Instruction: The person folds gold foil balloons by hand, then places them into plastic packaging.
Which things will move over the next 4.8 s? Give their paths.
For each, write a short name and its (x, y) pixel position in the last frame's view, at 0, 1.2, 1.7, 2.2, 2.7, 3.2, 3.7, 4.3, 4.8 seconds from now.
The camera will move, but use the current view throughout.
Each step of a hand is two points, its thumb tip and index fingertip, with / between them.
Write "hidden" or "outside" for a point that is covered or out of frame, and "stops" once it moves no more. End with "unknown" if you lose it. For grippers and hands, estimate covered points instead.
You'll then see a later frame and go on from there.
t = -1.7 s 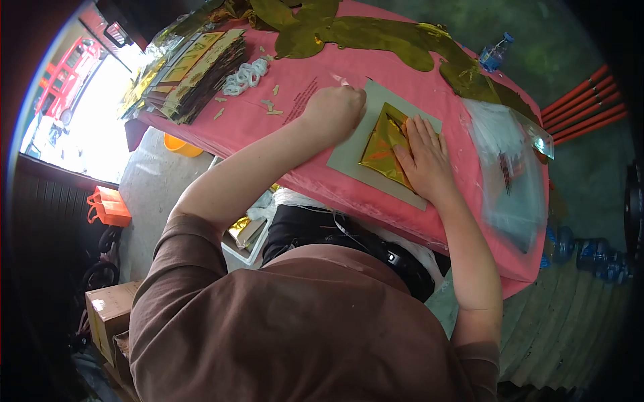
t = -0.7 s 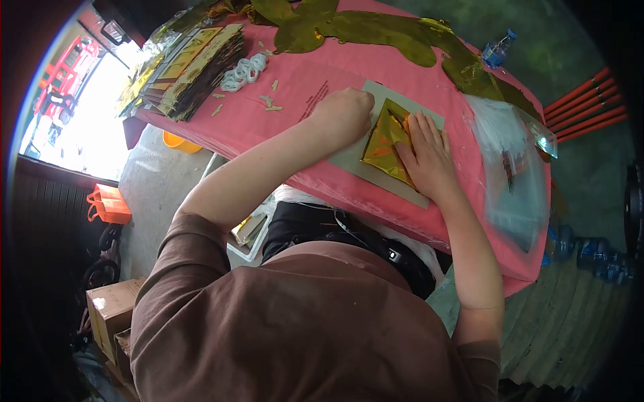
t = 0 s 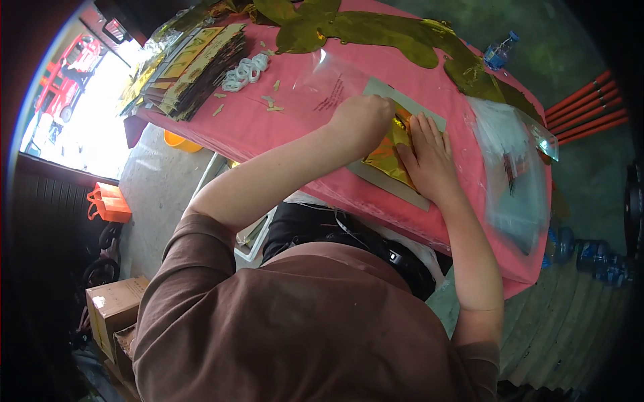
clear plastic bag with warning print: (340, 103) (337, 113) (337, 114) (345, 116) (348, 116) stops
left hand: (381, 120)/(375, 114) (381, 119)/(381, 108) (380, 124)/(381, 111) (385, 145)/(388, 117) (394, 131)/(389, 118) (386, 132)/(386, 110) (395, 161)/(397, 115) (394, 158)/(397, 108) unknown

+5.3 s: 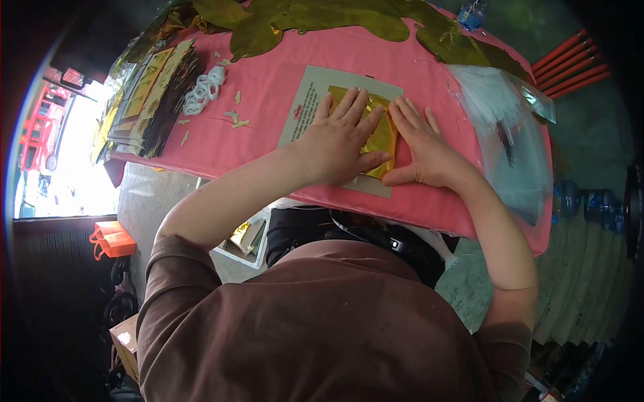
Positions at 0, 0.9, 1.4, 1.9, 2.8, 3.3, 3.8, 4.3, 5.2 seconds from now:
folded gold foil balloon: (357, 133) (341, 130) (340, 114) (336, 113) (332, 109) (335, 111) (323, 107) (326, 103) (320, 102)
grey cardboard backing card: (344, 130) (329, 121) (337, 107) (335, 107) (330, 104) (332, 106) (321, 102) (325, 98) (317, 97)
clear plastic bag with warning print: (324, 123) (327, 120) (337, 107) (335, 107) (330, 104) (332, 106) (321, 102) (325, 98) (317, 97)
left hand: (384, 158)/(375, 104) (364, 159)/(363, 109) (331, 155)/(358, 128) (354, 180)/(362, 162) (352, 180)/(362, 161) (363, 190)/(369, 166) (362, 192)/(365, 170) (362, 183)/(372, 161) (366, 129)/(357, 113)
right hand: (385, 183)/(396, 104) (386, 133)/(391, 91) (397, 147)/(405, 124) (377, 140)/(382, 136) (377, 128)/(382, 125) (383, 135)/(389, 128) (367, 133)/(369, 134) (409, 154)/(414, 153) (500, 113)/(506, 112)

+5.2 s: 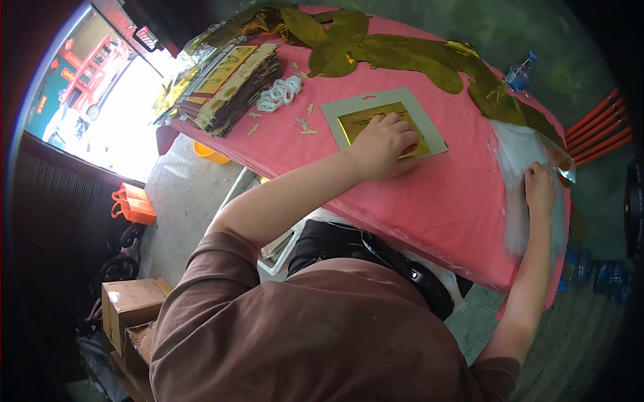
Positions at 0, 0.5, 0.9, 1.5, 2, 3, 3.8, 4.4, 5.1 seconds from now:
folded gold foil balloon: (382, 132) (380, 134) (380, 134) (386, 130) (387, 130) (388, 139) (387, 140) (388, 141) (387, 154)
grey cardboard backing card: (381, 127) (378, 129) (378, 129) (387, 126) (387, 125) (387, 134) (385, 135) (386, 137) (390, 150)
clear plastic bag with warning print: (381, 127) (378, 129) (378, 129) (387, 126) (387, 125) (388, 135) (385, 136) (386, 137) (390, 150)
thin white plastic straw: hidden hidden hidden (452, 171) (436, 153) hidden hidden hidden hidden
left hand: (415, 163)/(410, 148) (412, 163)/(408, 149) (411, 163)/(406, 150) (411, 151)/(407, 144) (411, 152)/(406, 146) (391, 151)/(398, 127) (388, 149)/(400, 127) (391, 157)/(401, 130) (363, 195)/(375, 177)
right hand: (528, 170)/(533, 171) (550, 208)/(552, 209) (566, 226)/(567, 223) (467, 187)/(473, 188) (441, 157)/(446, 160) (405, 180)/(407, 169) (391, 187)/(396, 182) (461, 186)/(459, 184) (485, 208)/(495, 215)

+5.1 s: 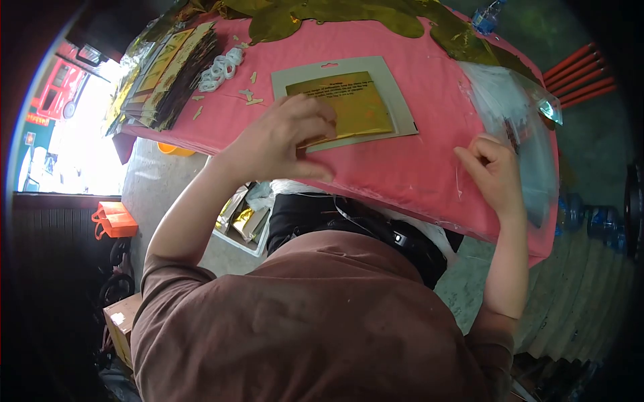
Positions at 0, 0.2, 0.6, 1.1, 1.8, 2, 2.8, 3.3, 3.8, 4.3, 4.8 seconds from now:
folded gold foil balloon: (339, 107) (337, 107) (335, 107) (335, 107) (333, 110) (331, 116) (364, 63) (364, 68) (366, 69) (361, 81) (356, 80)
grey cardboard backing card: (341, 102) (340, 103) (338, 102) (337, 102) (334, 105) (331, 110) (367, 52) (368, 56) (373, 56) (367, 70) (363, 69)
clear plastic bag with warning print: (341, 102) (340, 103) (338, 102) (337, 102) (334, 105) (331, 110) (367, 52) (368, 56) (373, 56) (367, 70) (363, 69)
left hand: (320, 158)/(330, 135) (310, 174)/(317, 149) (305, 157)/(309, 151) (302, 144)/(301, 143) (288, 145)/(273, 146) (293, 155)/(282, 145) (308, 66)/(313, 69) (308, 70)/(316, 71) (313, 71)/(317, 68) (315, 39)/(322, 36) (289, 38)/(301, 43)
right hand: (466, 154)/(479, 161) (437, 157)/(443, 145) (443, 165)/(438, 149) (412, 124)/(413, 126) (408, 119)/(415, 123) (407, 119)/(415, 119) (427, 96)/(431, 94) (420, 96)/(416, 90) (420, 97)/(416, 90) (419, 109)/(410, 103) (413, 106)/(405, 98)

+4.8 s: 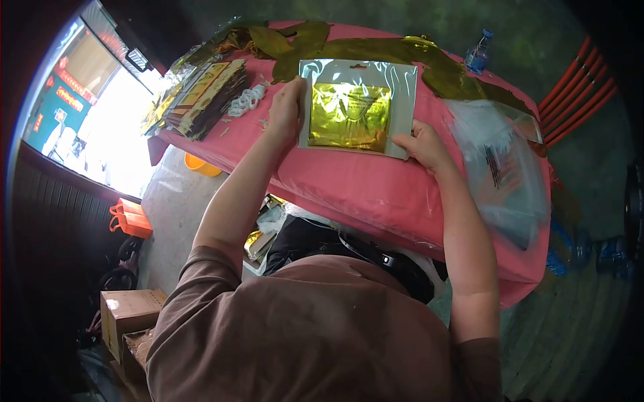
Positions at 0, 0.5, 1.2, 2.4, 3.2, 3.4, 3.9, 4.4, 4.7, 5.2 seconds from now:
folded gold foil balloon: (350, 118) (353, 105) (361, 98) (259, 141) (237, 217) (251, 188) hidden hidden hidden hidden
grey cardboard backing card: (356, 109) (362, 97) (371, 91) (275, 140) (242, 217) (255, 191) hidden hidden hidden hidden
clear plastic bag with warning print: (356, 109) (362, 97) (371, 91) (275, 140) (242, 217) (255, 191) hidden hidden hidden hidden
left hand: (298, 81)/(307, 85) (295, 80)/(310, 86) (297, 78)/(312, 89) (228, 151)/(239, 142) (227, 224)/(230, 222) (228, 195)/(234, 201) (279, 232)/(281, 235) (268, 219)/(269, 218) (249, 187)/(253, 197) (248, 81)/(246, 70)
right hand: (392, 137)/(387, 131) (393, 128)/(391, 125) (398, 121)/(396, 117) (392, 121)/(382, 124) (388, 126)/(379, 129) (388, 127)/(380, 129) (382, 130)/(375, 131) (382, 138)/(378, 133) (379, 140)/(376, 136) (376, 140)/(376, 139)

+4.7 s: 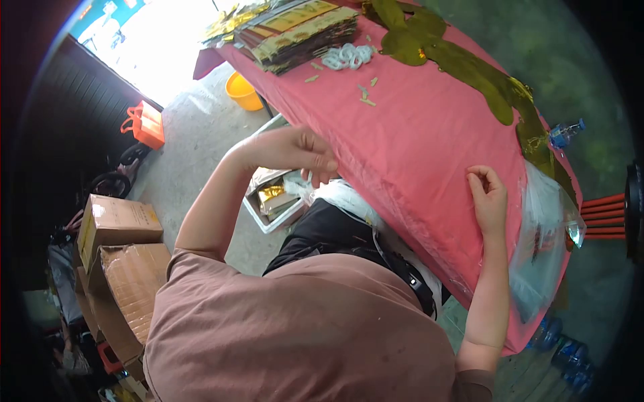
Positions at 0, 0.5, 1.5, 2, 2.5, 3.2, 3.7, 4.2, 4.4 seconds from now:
unfolded gold foil balloon: (414, 38) (414, 38) (418, 24) (460, 106) (462, 114) (480, 137) (485, 138) (577, 110) (603, 120)
unfolded gold foil balloon: (388, 12) (388, 12) (388, 12) (409, 45) (409, 56) (440, 62) (434, 76) (436, 38) (411, 10)
left hand: (333, 164)/(330, 175) (360, 37)/(361, 25) (414, 31)/(410, 34) (479, 150)/(476, 152) (433, 38)/(428, 45) (495, 112)/(517, 112) (448, 111)/(427, 102) (422, 21)/(424, 27) outside
right hand: (472, 175)/(470, 170) (470, 174)/(470, 174) (469, 172)/(469, 172) (495, 160)/(486, 161) (495, 162)/(488, 172) (530, 142)/(559, 116) (548, 84)/(548, 79) unknown

